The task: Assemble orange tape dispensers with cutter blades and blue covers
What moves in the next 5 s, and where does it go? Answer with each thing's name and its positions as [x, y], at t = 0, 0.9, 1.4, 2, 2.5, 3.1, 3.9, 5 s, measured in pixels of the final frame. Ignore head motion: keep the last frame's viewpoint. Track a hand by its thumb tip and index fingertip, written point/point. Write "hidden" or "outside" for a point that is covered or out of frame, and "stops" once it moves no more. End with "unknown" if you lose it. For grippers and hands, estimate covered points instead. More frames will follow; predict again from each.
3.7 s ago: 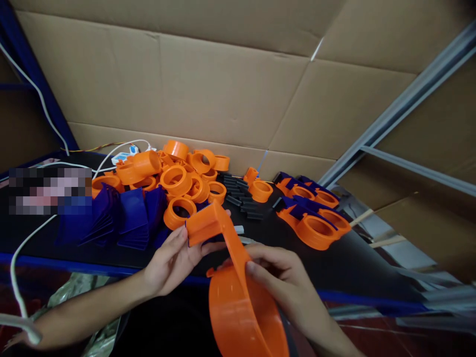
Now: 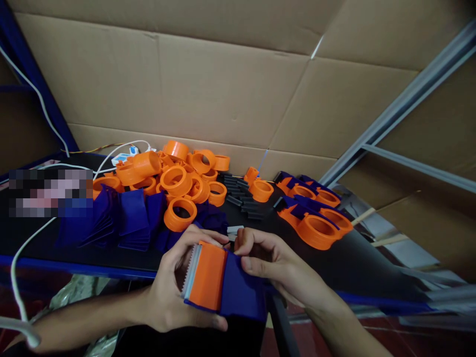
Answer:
orange tape dispenser body: [210, 280] [288, 179] [283, 184] hidden hidden [279, 190] stops
blue plastic cover: [243, 288] [283, 161] [282, 173] hidden hidden hidden hidden hidden
orange tape dispenser body: [260, 187] [260, 187] [260, 187] [259, 186] [260, 175] [195, 290] [195, 296] [209, 300]
serrated metal blade: hidden hidden hidden hidden hidden [235, 232] [243, 231] [224, 231]
left hand: [226, 330]/[218, 250] [213, 241]/[223, 215] [221, 245]/[238, 236] [225, 252]/[239, 255] [215, 239]/[228, 225] [197, 226]/[219, 233] [208, 230]/[219, 239] [224, 248]/[226, 241]
right hand: [240, 262]/[245, 259] [293, 167]/[289, 161] [284, 179]/[289, 176] [259, 190]/[263, 189] [261, 199]/[262, 199] [246, 232]/[236, 230] [249, 225]/[245, 228] [232, 231]/[232, 236]

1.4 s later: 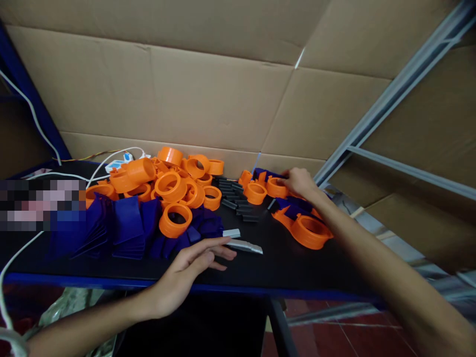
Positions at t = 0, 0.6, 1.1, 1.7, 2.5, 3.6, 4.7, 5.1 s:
orange tape dispenser body: [275, 186] hidden hidden [268, 193] stops
orange tape dispenser body: [254, 190] [250, 190] [241, 184] [185, 296] [185, 302] [197, 305] [199, 301] [202, 305]
serrated metal blade: hidden hidden hidden [229, 235] [238, 234] [218, 236] [213, 230] [214, 231]
black roller: hidden hidden hidden hidden hidden hidden [247, 233] [215, 240]
left hand: [214, 250]/[231, 240] [219, 256]/[233, 259] [209, 244]/[221, 229] [191, 232]/[213, 238] [201, 235]/[213, 243] [218, 252]/[221, 246] [209, 242]/[213, 236] [214, 248]/[216, 239]
right hand: [276, 181]/[280, 178] [253, 193]/[256, 192] [253, 202]/[254, 201] [240, 235]/[230, 234] [243, 228]/[240, 231] [226, 235]/[226, 240] [255, 235]/[247, 226] [231, 244]/[223, 237]

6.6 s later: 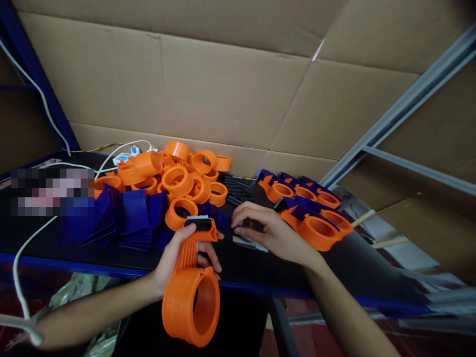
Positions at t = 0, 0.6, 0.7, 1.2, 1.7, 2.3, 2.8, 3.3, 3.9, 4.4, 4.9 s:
orange tape dispenser body: [191, 292] [196, 292] [195, 293] [191, 295] [201, 297] [204, 303] [209, 305] [228, 308] [236, 303] [243, 279] [214, 292]
serrated metal blade: [198, 217] [205, 220] [203, 219] [201, 218] [209, 223] [209, 230] [210, 236] [219, 236] [202, 231] [205, 224] [204, 212]
black roller: [199, 225] [205, 228] [204, 227] [202, 226] [209, 231] [209, 239] [209, 244] [220, 245] [207, 241] [210, 232] [206, 222]
small blue end cap: [225, 222] [227, 234] [226, 233] [231, 230] [227, 236] [223, 247] [225, 253] [237, 252] [230, 241] [229, 227] [224, 221]
left hand: [195, 220]/[220, 235] [204, 223]/[215, 236] [203, 224]/[216, 235] [198, 221]/[219, 251] [211, 228]/[213, 229] [217, 242]/[212, 240] [219, 250]/[214, 246] [210, 250]/[227, 231] [190, 257]/[215, 223] [200, 242]/[215, 210] [192, 223]/[207, 222]
right hand: [237, 227]/[234, 230] [239, 247]/[230, 249] [235, 245]/[221, 240] [228, 238]/[229, 202] [231, 249]/[219, 216] [231, 256]/[219, 223] [238, 260]/[221, 226] [241, 259]/[229, 223] [268, 282]/[216, 257] [279, 257]/[241, 245] [258, 289]/[231, 260]

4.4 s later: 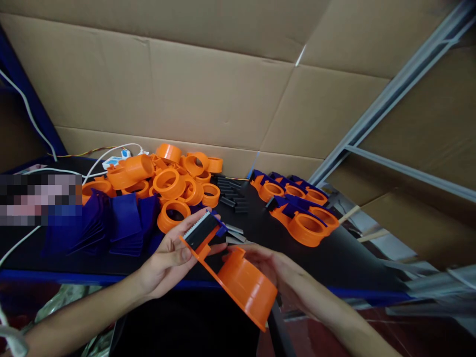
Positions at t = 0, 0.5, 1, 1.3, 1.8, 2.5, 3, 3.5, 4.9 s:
orange tape dispenser body: [234, 278] [206, 292] [210, 287] [179, 296] [156, 325] [162, 315] [206, 259] [223, 243] [236, 215]
serrated metal blade: [196, 225] [195, 214] [199, 213] [184, 218] [183, 280] [185, 251] hidden hidden hidden
black roller: [201, 233] [198, 224] hidden hidden hidden hidden hidden hidden hidden
small blue end cap: [219, 227] [215, 221] [197, 241] [185, 253] [154, 286] [162, 268] [188, 215] [209, 206] [205, 212]
blue plastic cover: hidden hidden hidden [124, 215] [124, 215] [115, 171] [227, 208] [232, 219] [243, 198]
left hand: [190, 244]/[206, 211] [183, 225]/[198, 223] [182, 223]/[204, 213] [162, 221]/[202, 211] [121, 324]/[207, 306] [153, 283]/[209, 258] [189, 217]/[194, 203] [209, 207]/[202, 187] [220, 205]/[202, 186]
right hand: [268, 254]/[233, 245] [248, 287]/[223, 260] [219, 273]/[215, 273] [222, 272]/[222, 286] [141, 203]/[149, 203] [134, 163]/[136, 161] [240, 196]/[237, 192] [230, 229]/[226, 222] [232, 220]/[229, 213]

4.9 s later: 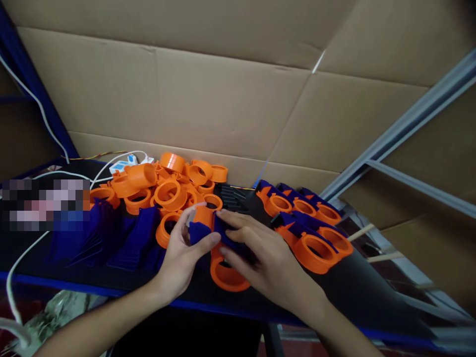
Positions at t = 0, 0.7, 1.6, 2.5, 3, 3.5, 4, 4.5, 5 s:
orange tape dispenser body: [223, 260] [206, 219] [230, 227] [321, 201] [317, 194] stops
small blue end cap: [199, 233] hidden [199, 219] hidden hidden hidden hidden hidden hidden
blue plastic cover: [232, 241] [234, 219] [225, 204] [316, 186] [312, 180] stops
orange tape dispenser body: [199, 173] [199, 173] [199, 173] [199, 173] [199, 173] [199, 170] [209, 161] [185, 239] [183, 285]
left hand: [215, 228]/[199, 203] [216, 250]/[197, 200] [205, 216]/[198, 195] [213, 226]/[223, 230] [209, 229]/[216, 236] [209, 224]/[214, 234] [203, 218]/[212, 222] [173, 200]/[184, 190] [189, 229]/[198, 228]
right hand: [227, 247]/[223, 239] [226, 250]/[229, 213] [257, 235]/[239, 209] [328, 192]/[332, 185] [230, 196]/[223, 184] [201, 169]/[201, 155] [214, 156]/[216, 144] [209, 280]/[208, 241] [241, 246]/[235, 245]

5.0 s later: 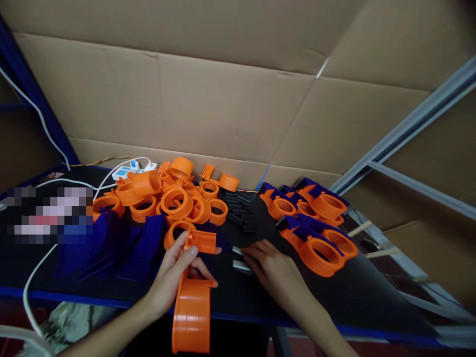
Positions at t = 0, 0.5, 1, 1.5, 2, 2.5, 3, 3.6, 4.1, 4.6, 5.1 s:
orange tape dispenser body: [193, 297] [199, 292] [192, 315] [198, 329] [196, 329] [201, 325] [203, 321] [212, 326] [208, 333] [210, 334] [208, 337]
serrated metal blade: [238, 251] [239, 251] [224, 251] [218, 264] [211, 257] [212, 256] [207, 252] [209, 253] [210, 259] [208, 261] [208, 266]
black roller: hidden hidden hidden hidden hidden hidden [241, 218] [211, 263] [212, 269] [210, 270] [210, 276]
left hand: [199, 243]/[206, 240] [205, 243]/[209, 236] [207, 261]/[208, 244] [217, 280]/[217, 259] [208, 265]/[211, 259] [210, 266]/[210, 257] [207, 264]/[207, 254] [211, 269]/[210, 256] [212, 274]/[210, 256] [210, 276]/[209, 258] [208, 280]/[206, 260]
right hand: [248, 254]/[241, 253] [248, 252]/[246, 256] [236, 252]/[234, 253] [231, 266]/[227, 268] [241, 231]/[237, 220] [236, 227]/[230, 220] [237, 219]/[234, 213] [224, 265]/[222, 260] [229, 283]/[219, 281] [229, 283]/[222, 286] [231, 286]/[225, 290]

